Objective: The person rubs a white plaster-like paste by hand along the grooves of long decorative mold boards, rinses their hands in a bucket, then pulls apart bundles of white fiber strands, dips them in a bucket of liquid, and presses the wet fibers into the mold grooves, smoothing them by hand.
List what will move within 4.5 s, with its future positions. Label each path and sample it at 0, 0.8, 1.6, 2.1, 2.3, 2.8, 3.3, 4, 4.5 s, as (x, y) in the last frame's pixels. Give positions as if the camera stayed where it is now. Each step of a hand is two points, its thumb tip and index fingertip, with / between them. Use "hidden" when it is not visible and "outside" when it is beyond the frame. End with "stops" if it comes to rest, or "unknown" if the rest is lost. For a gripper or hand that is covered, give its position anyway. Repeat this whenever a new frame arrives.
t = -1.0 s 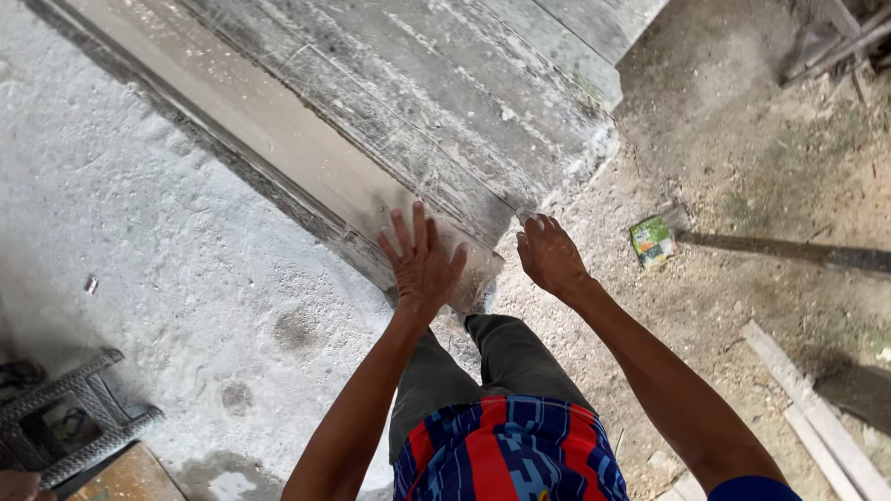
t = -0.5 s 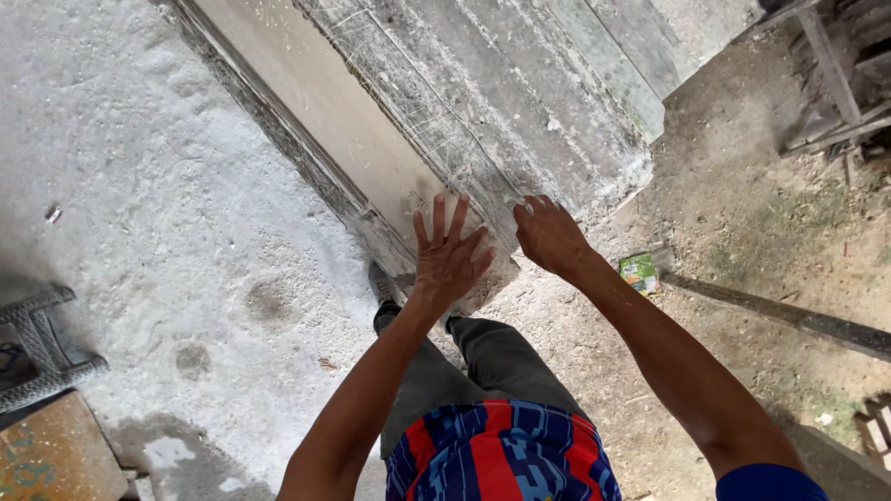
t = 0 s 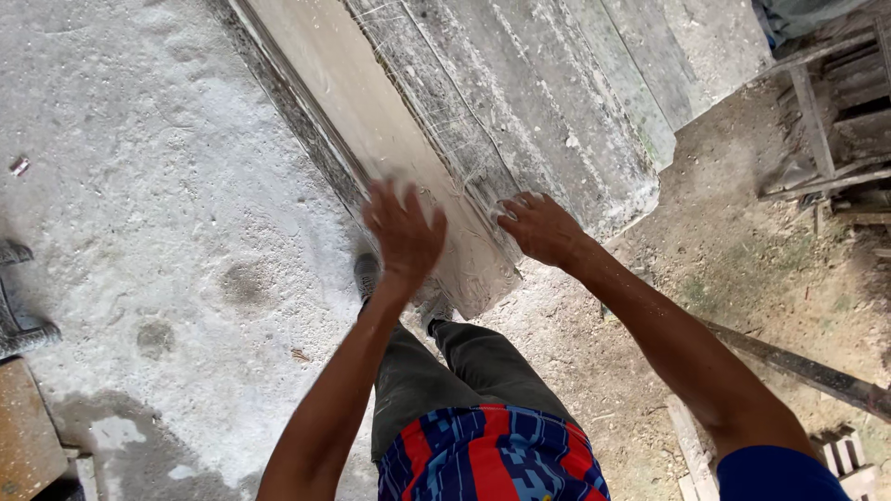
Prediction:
left hand: (443, 205)/(418, 186) (485, 225)/(466, 187) (468, 212)/(456, 186) (418, 125)/(409, 105) (397, 85)/(389, 72) (397, 117)/(392, 97) (359, 39)/(356, 27) outside (340, 35)/(355, 19)
right hand: (515, 231)/(497, 216) (464, 149)/(446, 143) (482, 165)/(453, 158) (430, 86)/(411, 81) (419, 32)/(390, 26) (441, 80)/(418, 67) (434, 123)/(408, 102) outside (364, 21)/(363, 9)

